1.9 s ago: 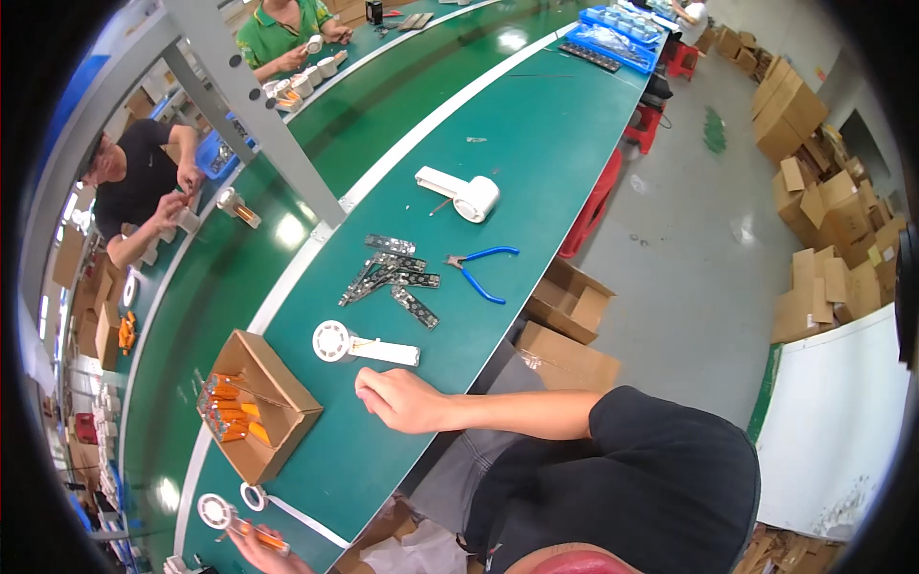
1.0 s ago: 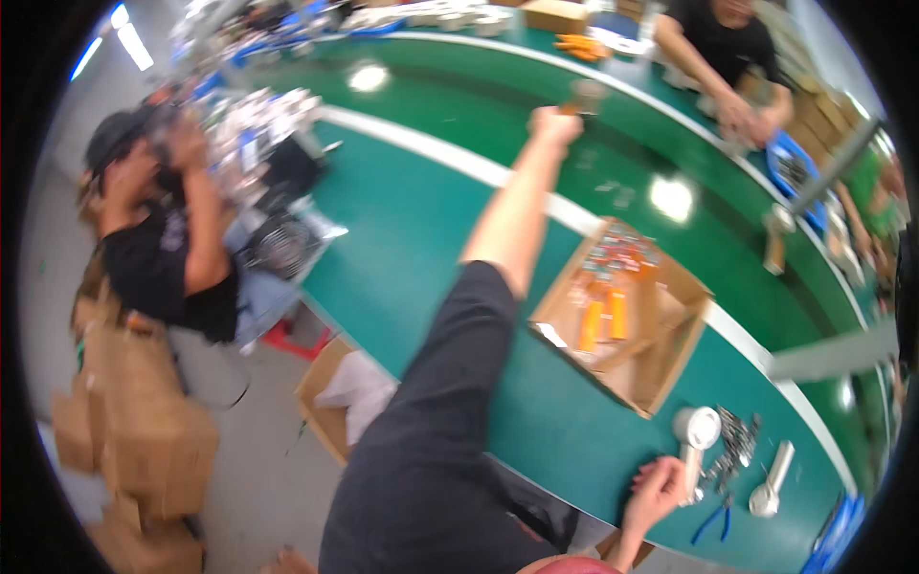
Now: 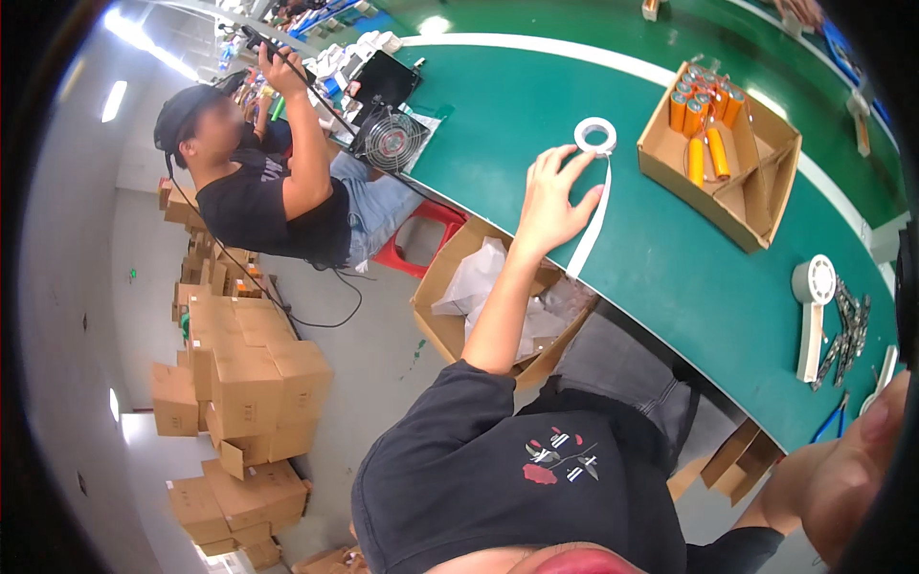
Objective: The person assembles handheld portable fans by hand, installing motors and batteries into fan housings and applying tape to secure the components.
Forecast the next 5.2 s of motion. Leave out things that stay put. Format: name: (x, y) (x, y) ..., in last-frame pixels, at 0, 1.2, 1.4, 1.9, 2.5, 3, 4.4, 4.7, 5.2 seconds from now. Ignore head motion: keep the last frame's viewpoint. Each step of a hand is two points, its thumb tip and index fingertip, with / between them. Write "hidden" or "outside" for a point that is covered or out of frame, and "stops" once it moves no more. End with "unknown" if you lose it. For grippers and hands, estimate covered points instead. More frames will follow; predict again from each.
white tape roll: (595, 138) (557, 150) (620, 239) (583, 195) (601, 214) (618, 212) (672, 276) (677, 284) (673, 277)
orange battery with wire: (718, 154) (718, 154) (718, 154) (718, 154) (713, 228) (700, 290) (702, 300) (713, 321) (721, 315)
left hand: (599, 194)/(592, 155) (566, 165)/(567, 139) (617, 248)/(606, 231) (573, 214)/(593, 204) (601, 218)/(620, 225) (620, 233)/(631, 229) (663, 306)/(664, 283) (674, 317)/(675, 294) (671, 310)/(674, 288)

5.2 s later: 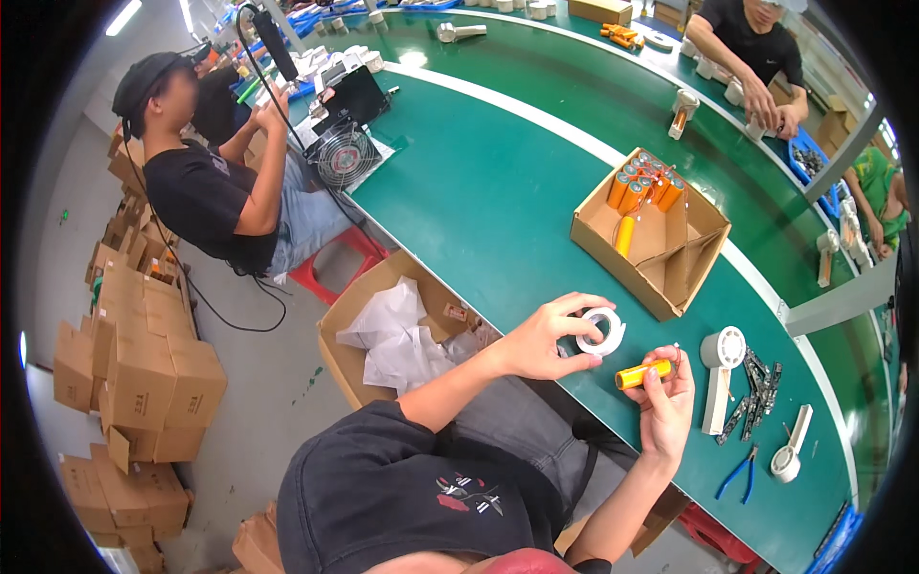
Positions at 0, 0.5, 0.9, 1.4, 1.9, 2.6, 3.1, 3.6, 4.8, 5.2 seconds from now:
white tape roll: (600, 330) (596, 326) (591, 327) (596, 325) (597, 337) (602, 339) (607, 338) (604, 336) (625, 348) (623, 353)
orange battery with wire: (643, 373) (644, 356) (634, 357) (625, 359) (616, 371) (630, 353) (646, 341) (642, 344) (676, 343) (668, 350)
left hand: (595, 363)/(600, 343) (593, 358)/(595, 339) (588, 358)/(589, 338) (590, 357)/(594, 336) (587, 366)/(592, 348) (588, 369)/(601, 350) (589, 361)/(610, 347) (586, 355)/(604, 344) (609, 372)/(624, 361) (610, 380)/(621, 369)
right hand: (647, 369)/(658, 351) (642, 356)/(654, 368) (629, 357)/(653, 368) (632, 356)/(651, 346) (617, 361)/(628, 340) (631, 336)/(643, 328) (649, 324)/(664, 317) (646, 335)/(657, 322) (677, 339)/(695, 331) (656, 344)/(687, 344)

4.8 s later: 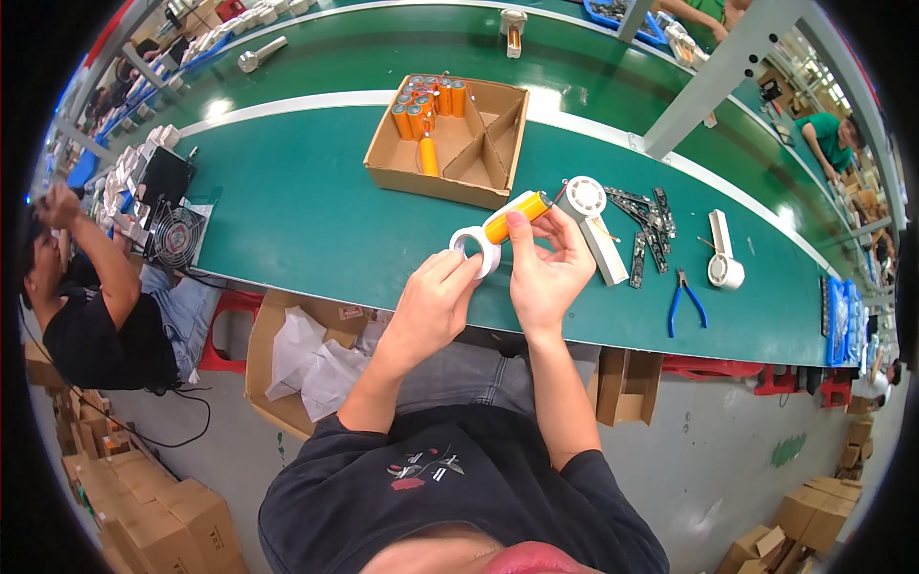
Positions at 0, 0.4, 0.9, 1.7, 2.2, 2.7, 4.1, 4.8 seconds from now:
white tape roll: (475, 251) (474, 256) (460, 294) (366, 221) stops
orange battery with wire: (515, 218) (508, 228) (566, 214) (622, 302) (619, 301) (610, 291) (597, 220) (590, 240)
white fan housing: (592, 224) (592, 224) (592, 224) (588, 220) (555, 200) (545, 192) (569, 196) (577, 203)
left hand: (476, 281)/(482, 263) (479, 287)/(481, 272) (448, 323)/(459, 313) (610, 263)/(607, 228) (563, 211)/(563, 208) (543, 181)/(544, 199) (571, 175)/(571, 148) (580, 181)/(587, 153)
right hand: (515, 214)/(533, 197) (494, 230)/(528, 213) (554, 218)/(575, 200) (635, 298)/(638, 279) (634, 298)/(635, 279) (622, 287)/(621, 270) (602, 218)/(622, 195) (584, 235)/(603, 217)

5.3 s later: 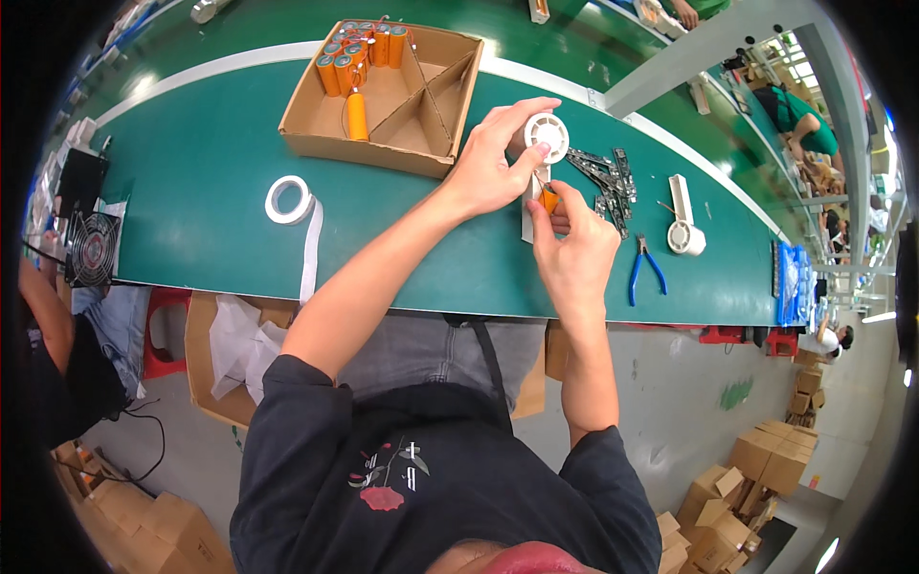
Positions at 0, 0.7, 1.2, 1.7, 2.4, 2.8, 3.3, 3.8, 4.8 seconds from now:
orange battery with wire: (547, 201) (536, 209) (531, 215) (544, 208) (553, 232) (574, 222) (545, 216) (553, 206) outside
white fan housing: (540, 165) (538, 168) (537, 170) (554, 184) (571, 217) (586, 200) (565, 189) (570, 187) outside
left hand: (543, 146)/(555, 105) (541, 149)/(551, 107) (531, 154)/(546, 116) (552, 166)/(573, 139) (580, 237)/(604, 178) (575, 227)/(577, 135) (560, 207)/(562, 144) (557, 207)/(562, 143) outside
right hand: (537, 204)/(551, 188) (544, 198)/(540, 183) (541, 199)/(537, 179) (533, 214)/(536, 184) (545, 243)/(546, 217) (555, 236)/(565, 209) (532, 240)/(564, 193) (532, 237)/(558, 198) (523, 224)/(517, 219)

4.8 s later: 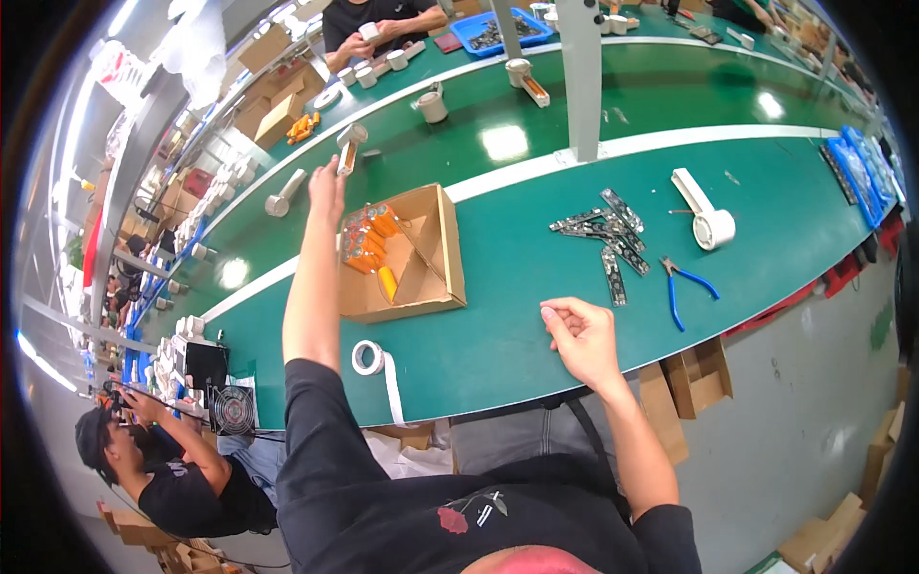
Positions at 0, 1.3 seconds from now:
white tape roll: (368, 357) (394, 371)
white fan housing: (350, 148) (367, 162)
left hand: (329, 157)/(330, 162) (404, 385)/(396, 376)
right hand: (544, 310)/(541, 308) (421, 396)/(409, 359)

